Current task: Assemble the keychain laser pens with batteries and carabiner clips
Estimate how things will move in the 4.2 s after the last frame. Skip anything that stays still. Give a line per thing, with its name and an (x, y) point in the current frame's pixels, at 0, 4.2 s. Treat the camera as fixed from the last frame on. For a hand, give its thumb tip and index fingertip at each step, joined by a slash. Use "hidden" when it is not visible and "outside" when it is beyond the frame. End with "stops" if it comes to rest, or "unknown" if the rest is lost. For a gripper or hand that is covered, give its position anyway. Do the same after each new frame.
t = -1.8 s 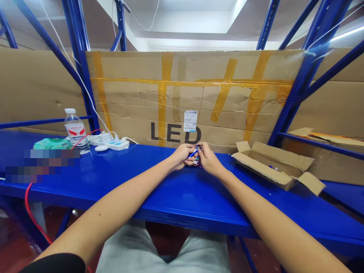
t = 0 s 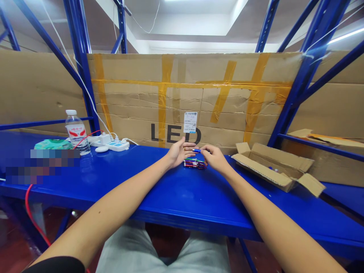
left hand: (188, 138)/(196, 146) (188, 154)/(189, 150)

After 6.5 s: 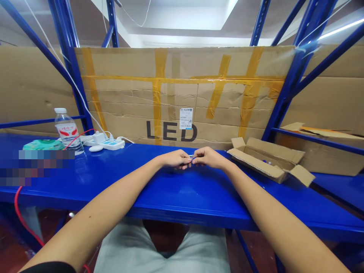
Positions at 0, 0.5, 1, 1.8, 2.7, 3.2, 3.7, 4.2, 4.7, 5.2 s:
left hand: (194, 161)/(189, 167) (185, 169)/(183, 169) (183, 163)/(185, 163) (191, 163)/(192, 165) (196, 162)/(196, 160) (193, 158)/(195, 157) (193, 160)/(194, 158) (185, 170)/(183, 167) (190, 156)/(192, 156) (194, 153)/(196, 152)
right hand: (193, 162)/(195, 163) (195, 168)/(199, 169) (198, 167)/(200, 168) (198, 167)/(200, 168) (196, 163)/(200, 165) (192, 156)/(195, 160) (193, 159)/(196, 158) (196, 160)/(193, 160) (192, 156)/(195, 159) (196, 151)/(200, 154)

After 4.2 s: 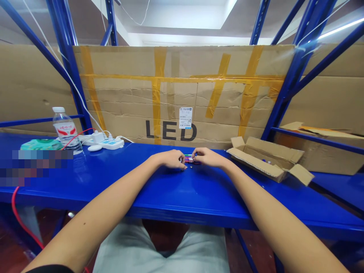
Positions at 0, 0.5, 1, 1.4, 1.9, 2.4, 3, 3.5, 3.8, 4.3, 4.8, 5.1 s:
blue keychain laser pen: (193, 155) (192, 154) (195, 152) (193, 149) (192, 149) (195, 148) (196, 150) (196, 147) (197, 141) (195, 143) (195, 147) (195, 147)
left hand: (185, 169)/(183, 167) (189, 156)/(191, 155) (193, 152)/(196, 151) (190, 154)/(193, 141) (189, 153)/(193, 138) (190, 155)/(195, 140) (192, 148)/(192, 139) (195, 150)/(191, 147) (195, 149)/(191, 146) (194, 150)/(194, 150) stops
right hand: (195, 159)/(193, 159) (191, 155)/(195, 159) (196, 150)/(199, 153) (192, 150)/(191, 150) (192, 152)/(186, 148) (193, 150)/(187, 148) (193, 152)/(187, 149) (194, 150)/(190, 148) (196, 148)/(191, 148) (194, 151)/(191, 151) (195, 149)/(190, 148) (194, 150)/(190, 148)

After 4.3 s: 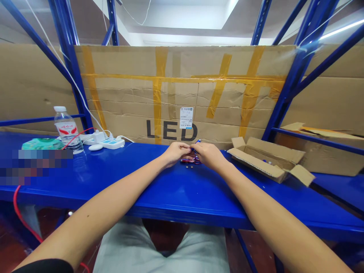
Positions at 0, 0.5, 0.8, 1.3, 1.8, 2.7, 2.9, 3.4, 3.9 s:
blue keychain laser pen: (196, 143) (196, 147) (195, 147) (197, 146) (202, 147) (199, 152) (200, 152) (201, 152) (199, 156)
left hand: (194, 150)/(194, 150) (193, 149)/(193, 149) (195, 148)/(193, 149) (193, 149)/(195, 148) (189, 167)/(190, 167) (193, 153)/(195, 155) (194, 154)/(196, 156) (190, 168)/(192, 170) (192, 157)/(193, 158)
right hand: (195, 151)/(192, 151) (195, 149)/(191, 148) (195, 150)/(191, 148) (194, 148)/(194, 146) (197, 148)/(199, 146) (194, 158)/(196, 155) (195, 156)/(197, 153) (196, 157)/(198, 153) (196, 163)/(197, 159)

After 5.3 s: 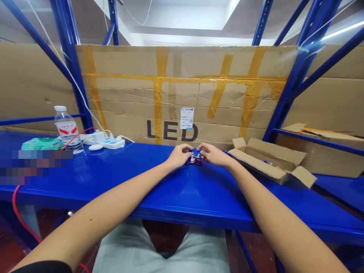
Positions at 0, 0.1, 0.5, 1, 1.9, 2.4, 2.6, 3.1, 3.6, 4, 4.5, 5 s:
left hand: (193, 154)/(194, 150) (194, 154)/(194, 150) (198, 159)/(196, 155) (199, 156)/(197, 154) (195, 152)/(195, 152) (192, 150)/(193, 156) (193, 153)/(194, 156) (195, 151)/(196, 151) (190, 153)/(192, 156) (195, 153)/(192, 151) (176, 130)/(192, 142) (175, 129)/(191, 140)
right hand: (201, 154)/(198, 152) (202, 153)/(197, 152) (201, 149)/(199, 150) (199, 149)/(197, 150) (200, 151)/(197, 151) (201, 154)/(198, 157) (201, 155)/(200, 159) (199, 151)/(198, 155) (198, 153)/(196, 158) (194, 156)/(192, 158) (195, 151)/(192, 152) (194, 152)/(189, 151)

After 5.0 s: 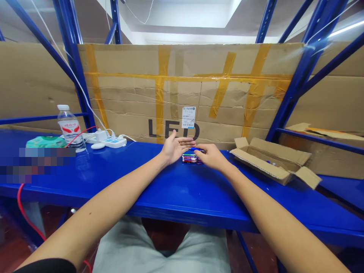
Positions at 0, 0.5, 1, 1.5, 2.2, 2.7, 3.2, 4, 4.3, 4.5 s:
right hand: (196, 151)/(190, 151) (195, 151)/(193, 155) (195, 151)/(198, 157) (195, 151)/(194, 156) (195, 150)/(195, 154) (194, 152)/(191, 156) (194, 153)/(192, 159) (195, 152)/(193, 158) (195, 151)/(191, 156) (195, 152)/(194, 158)

